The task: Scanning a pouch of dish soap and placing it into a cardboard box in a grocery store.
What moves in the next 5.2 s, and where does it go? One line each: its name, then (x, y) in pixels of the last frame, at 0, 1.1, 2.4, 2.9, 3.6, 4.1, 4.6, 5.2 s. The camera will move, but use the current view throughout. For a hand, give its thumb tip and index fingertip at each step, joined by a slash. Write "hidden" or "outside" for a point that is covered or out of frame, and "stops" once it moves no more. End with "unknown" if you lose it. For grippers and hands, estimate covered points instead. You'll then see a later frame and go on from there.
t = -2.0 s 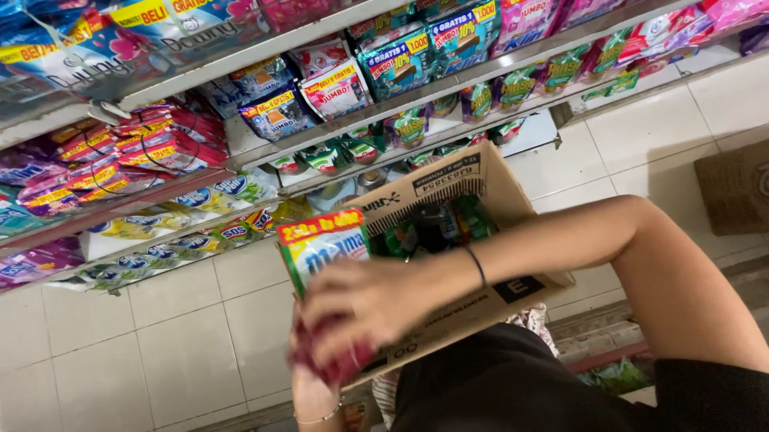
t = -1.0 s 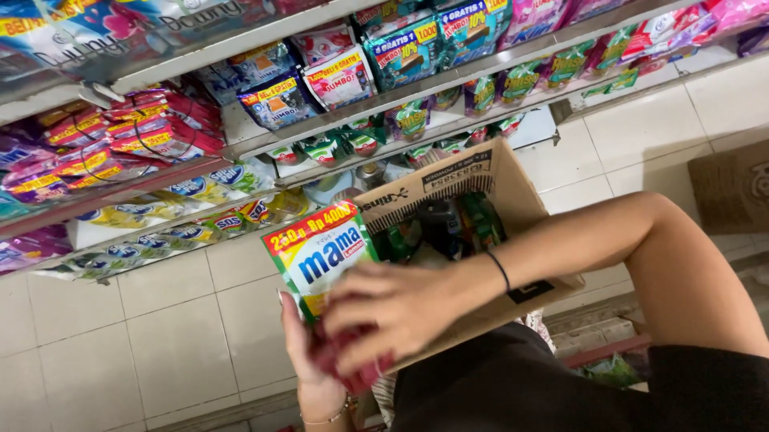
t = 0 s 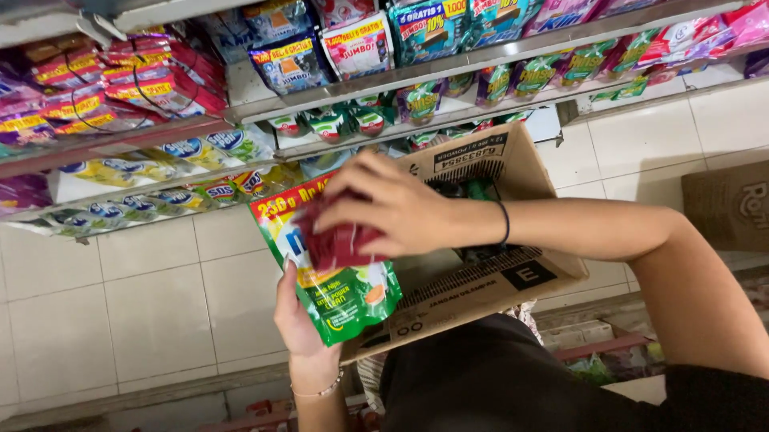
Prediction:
green Mama Lemon dish soap pouch: (327, 260) (344, 280) (351, 246) (350, 228) (365, 246) (353, 241) (339, 238) (352, 232)
dark red checked cloth: (340, 234) (324, 290) (356, 292) (368, 220) (402, 190) (417, 113) (399, 279) (390, 293)
left hand: (288, 264)/(311, 233) (319, 310)/(355, 277) (318, 265)/(359, 247) (358, 249)/(305, 202) (298, 247)/(321, 219) (295, 249)/(323, 228) (300, 253)/(333, 225) (306, 240)/(343, 216)
right hand: (359, 264)/(326, 233) (346, 313)/(332, 303) (368, 313)/(337, 298) (369, 284)/(344, 179) (384, 233)/(358, 178) (392, 136)/(410, 63) (456, 318)/(439, 297) (418, 325)/(375, 302)

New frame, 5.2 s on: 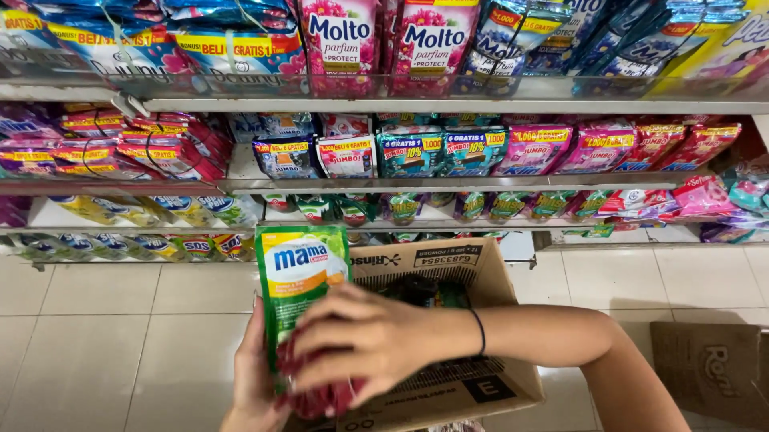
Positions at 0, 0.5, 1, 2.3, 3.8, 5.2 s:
green Mama Lemon dish soap pouch: (305, 306) (321, 307) (326, 309) (327, 315) (341, 325) (334, 320)
dark red checked cloth: (318, 374) (333, 291) (326, 303) (322, 274) (350, 256) (347, 271)
left hand: (259, 305)/(301, 289) (286, 304)/(314, 293) (284, 308)/(318, 301) (282, 305)/(325, 297) (291, 312)/(324, 290) (283, 316)/(312, 295)
right hand: (339, 416)/(300, 381) (327, 330)/(316, 301) (325, 336)/(307, 311) (309, 313)/(300, 286) (338, 273)/(343, 247) (337, 291)/(335, 265)

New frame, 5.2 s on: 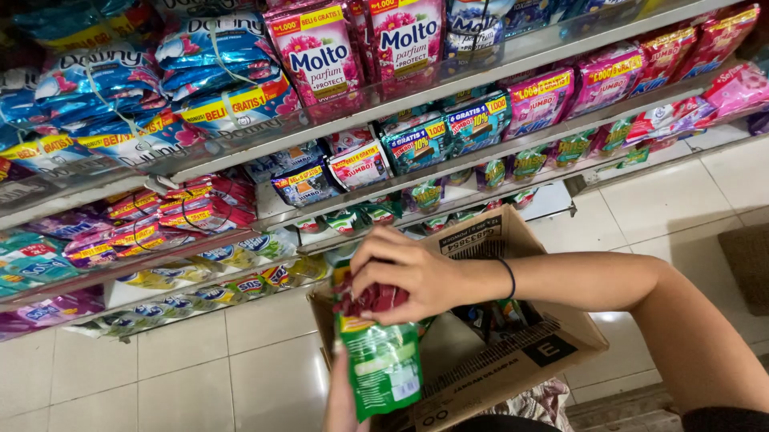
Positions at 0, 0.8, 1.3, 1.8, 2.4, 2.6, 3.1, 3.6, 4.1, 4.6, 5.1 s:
green Mama Lemon dish soap pouch: (379, 338) (366, 335) (375, 320) (318, 325) (362, 321) (335, 319) (300, 301) (308, 242) (311, 238) (236, 283) (257, 264)
dark red checked cloth: (373, 294) (371, 291) (392, 378) (378, 349) (372, 296) (396, 385) (384, 349) (387, 269) (369, 309) (375, 324) (378, 395)
black handheld barcode scanner: hidden hidden (414, 378) (414, 378) (414, 378) (414, 378) (414, 378) (414, 378) (414, 378) (414, 378) (385, 375)
left hand: (329, 348)/(352, 320) (316, 353)/(342, 316) (329, 342)/(353, 309) (279, 359)/(318, 319) (322, 339)/(348, 314) (306, 347)/(330, 318) (297, 323)/(310, 290) (325, 251)/(334, 230) (334, 261)/(336, 240) (265, 305)/(266, 273) (253, 317)/(268, 272)
right hand: (369, 315)/(359, 292) (369, 313)/(363, 288) (407, 405)/(381, 387) (382, 367)/(365, 345) (370, 323)/(363, 299) (401, 403)/(383, 378) (396, 374)/(379, 360) (373, 296)/(380, 272) (376, 328)/(371, 313) (374, 339)/(364, 314) (424, 319)/(424, 312)

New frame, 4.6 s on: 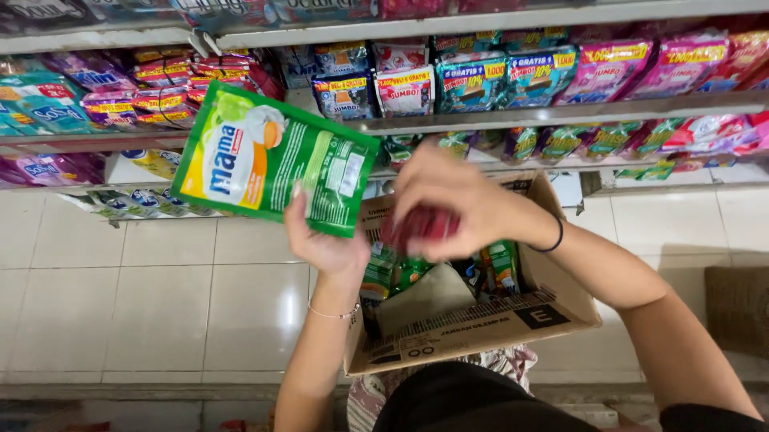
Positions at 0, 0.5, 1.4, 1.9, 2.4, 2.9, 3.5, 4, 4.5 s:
green Mama Lemon dish soap pouch: (276, 160) (303, 145) (274, 155) (246, 172) (249, 173) (329, 130) (462, 127) (378, 180) (344, 191)
dark red checked cloth: (421, 226) (396, 304) stops
black handheld barcode scanner: (471, 274) (448, 255) (408, 224) (429, 196) (422, 241) (395, 270) (349, 281) stops
left hand: (302, 190)/(307, 160) (288, 198)/(310, 158) (293, 196)/(277, 170) (268, 208)/(261, 179) (269, 210)/(261, 183) (346, 162)/(311, 131) (443, 203)/(421, 116) (354, 218)/(312, 157) (342, 239)/(277, 173)
right hand: (414, 242)/(411, 214) (440, 260)/(440, 254) (454, 237)/(441, 194) (447, 198)/(445, 167) (455, 224)/(440, 193) (435, 244)/(436, 193) (455, 169)/(443, 142) (391, 201)/(379, 184) (354, 206)/(364, 203)

